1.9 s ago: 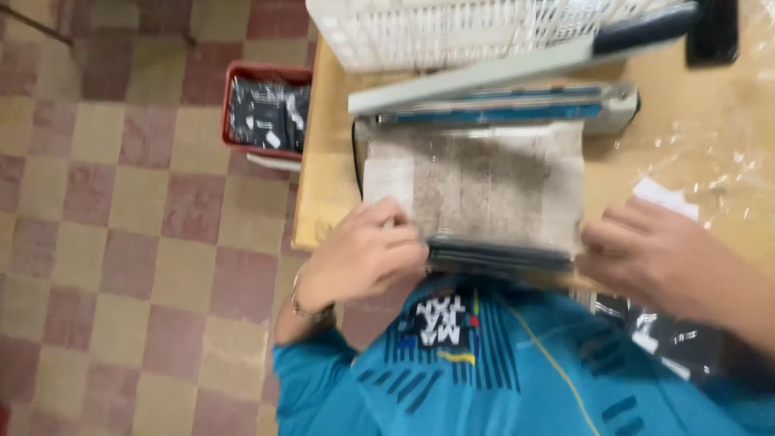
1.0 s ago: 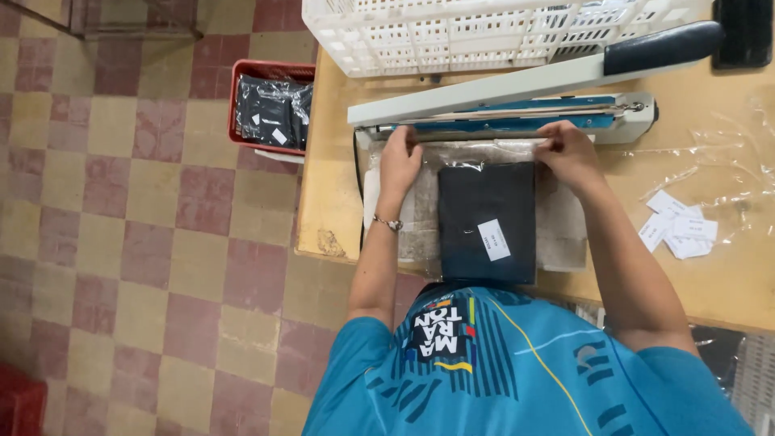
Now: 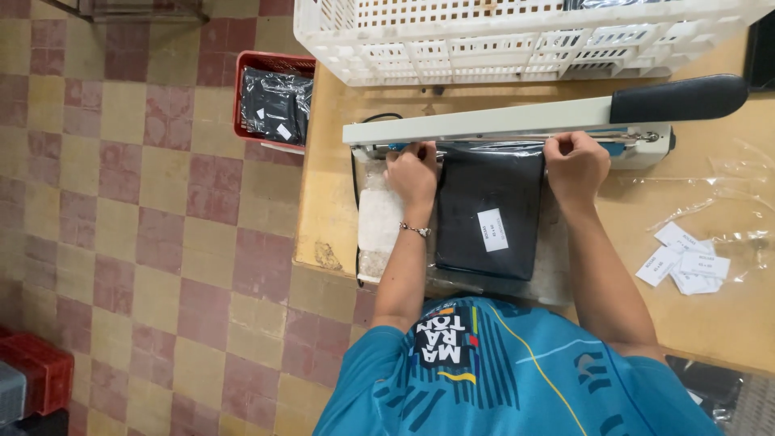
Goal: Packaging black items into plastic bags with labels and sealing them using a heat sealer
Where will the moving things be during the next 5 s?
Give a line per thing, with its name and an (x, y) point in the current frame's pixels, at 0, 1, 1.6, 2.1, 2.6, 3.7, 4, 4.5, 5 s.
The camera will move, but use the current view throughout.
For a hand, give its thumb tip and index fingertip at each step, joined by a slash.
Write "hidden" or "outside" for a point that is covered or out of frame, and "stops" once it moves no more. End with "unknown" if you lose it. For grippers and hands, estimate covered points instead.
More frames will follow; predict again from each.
left hand: (429, 143)/(424, 152) (536, 212)/(526, 161) (536, 207)/(526, 158) (533, 210)/(524, 163) (440, 204)/(430, 210) (438, 170)/(441, 183) (448, 163)/(443, 181) (478, 179)/(475, 170) (473, 179)/(467, 178)
right hand: (555, 141)/(555, 143) (558, 132)/(562, 145) (499, 100)/(533, 106) (502, 121)/(534, 116) (505, 122)/(536, 116) (504, 119)/(527, 115) stops

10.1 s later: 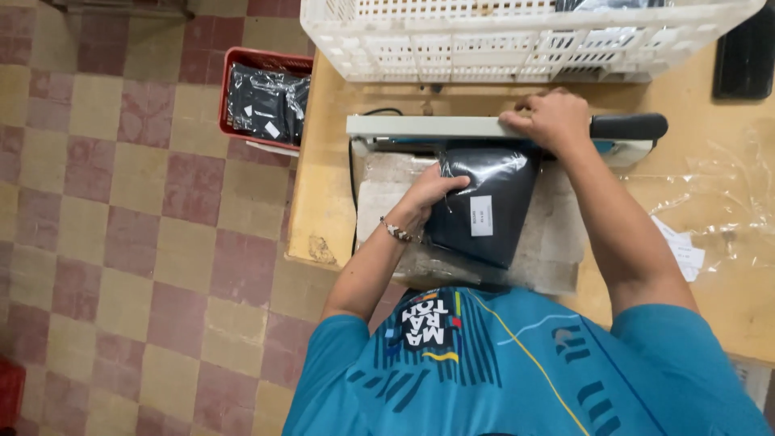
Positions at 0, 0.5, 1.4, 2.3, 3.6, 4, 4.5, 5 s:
black item in clear labelled plastic bag: (482, 205) (484, 210) (508, 208) (528, 248) (536, 245) (537, 245) (539, 240) (494, 255)
left hand: (472, 184)/(463, 172) (470, 186)/(463, 176) (487, 143)/(473, 118) (475, 199)/(466, 201) (459, 207)/(447, 208) (462, 214)/(444, 213) (460, 210)/(442, 212) (469, 177)/(464, 171)
right hand: (504, 120)/(518, 114) (513, 113)/(523, 103) (545, 173)/(574, 155) (517, 203)/(530, 177) (455, 271)/(452, 233) (454, 273)/(454, 233) (456, 266)/(458, 230) (539, 174)/(547, 160)

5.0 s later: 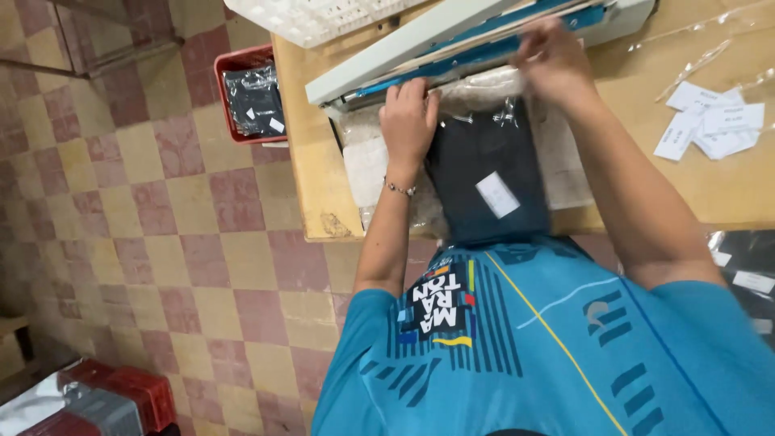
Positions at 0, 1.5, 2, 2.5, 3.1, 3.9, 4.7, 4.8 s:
black item in clear labelled plastic bag: (487, 172) (473, 165) (504, 144) (491, 136) (486, 121) (473, 116) (484, 126) (485, 127)
left hand: (434, 94)/(427, 90) (465, 143)/(453, 119) (536, 121)/(524, 75) (434, 69)/(434, 80) (416, 72)/(413, 84) (384, 58)/(381, 78) (431, 120)/(421, 135) (429, 127)/(423, 137)
right hand: (514, 63)/(520, 44) (475, 69)/(482, 71) (533, 18)/(540, 13) (514, 43)/(547, 38) (496, 125)/(484, 101) (441, 12)/(471, 6) (442, 24)/(470, 16) (440, 25)/(469, 16)

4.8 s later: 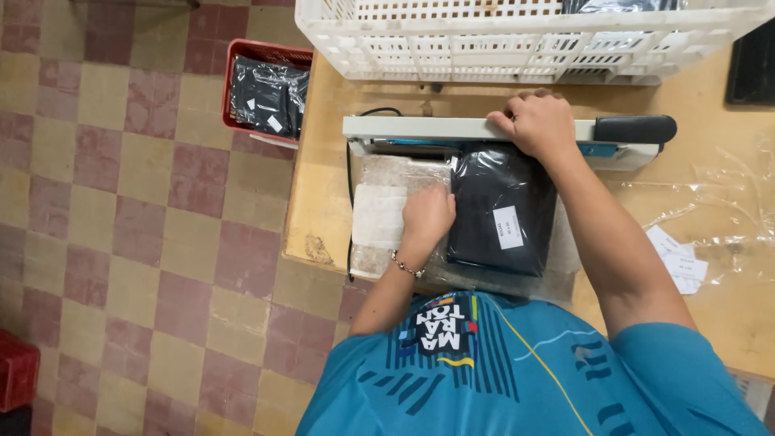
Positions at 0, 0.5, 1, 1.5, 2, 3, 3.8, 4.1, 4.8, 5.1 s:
black item in clear labelled plastic bag: (501, 211) (500, 209) (499, 210) (498, 210) (504, 211) (508, 213) (513, 213) (510, 220) (512, 273) (519, 294)
left hand: (452, 194)/(442, 199) (446, 195)/(439, 195) (455, 185)/(447, 194) (470, 176)/(463, 177) (488, 189)/(481, 176) (493, 193)/(487, 182) (498, 197)/(496, 183) (496, 202)/(492, 186) (479, 271)/(475, 248) (482, 282)/(488, 257)
right hand: (491, 113)/(514, 113) (487, 116)/(513, 114) (483, 119)/(504, 112) (481, 120)/(503, 113) (481, 119)/(506, 115) (483, 119)/(510, 116) (480, 115)/(502, 101) (480, 116)/(500, 98) (499, 212)/(503, 203) (520, 229)/(521, 224)

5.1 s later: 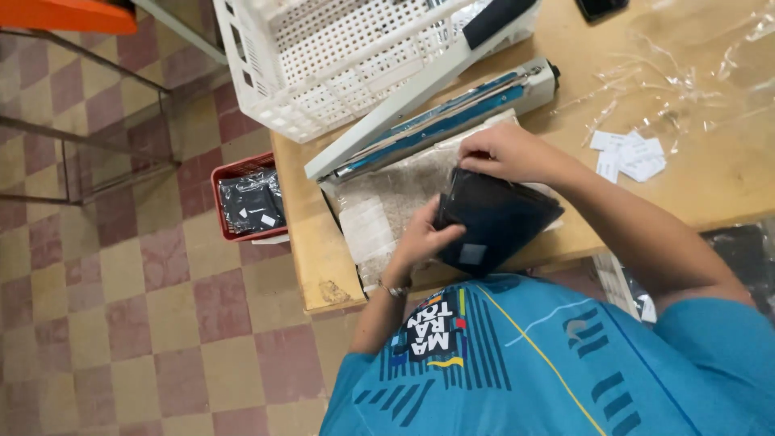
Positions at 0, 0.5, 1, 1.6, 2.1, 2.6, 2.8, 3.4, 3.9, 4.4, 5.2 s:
black item in clear labelled plastic bag: (494, 218) (469, 219) (467, 212) (475, 202) (450, 206) (461, 203) (474, 192) (483, 183) (500, 157) (492, 148) (498, 153)
clear plastic offcut strip: hidden hidden hidden (467, 121) (418, 144) (602, 61) (608, 59) (608, 59) (608, 59) hidden hidden
left hand: (462, 227)/(457, 205) (455, 208)/(451, 191) (448, 183)/(437, 183) (432, 143)/(435, 149) (392, 170)/(394, 171) (397, 168)/(400, 166) (405, 161)/(406, 158) (411, 141)/(416, 143) (387, 112)/(385, 115) (414, 111)/(419, 116) (432, 88)/(419, 94)
right hand: (460, 162)/(461, 159) (465, 156)/(465, 153) (466, 144)/(465, 136) (485, 123)/(482, 115) (431, 145)/(437, 145) (606, 71)/(606, 64) (501, 146)/(513, 122) (493, 167)/(516, 147) (517, 134)/(525, 118) (510, 123)/(516, 112) (516, 130)/(519, 116)

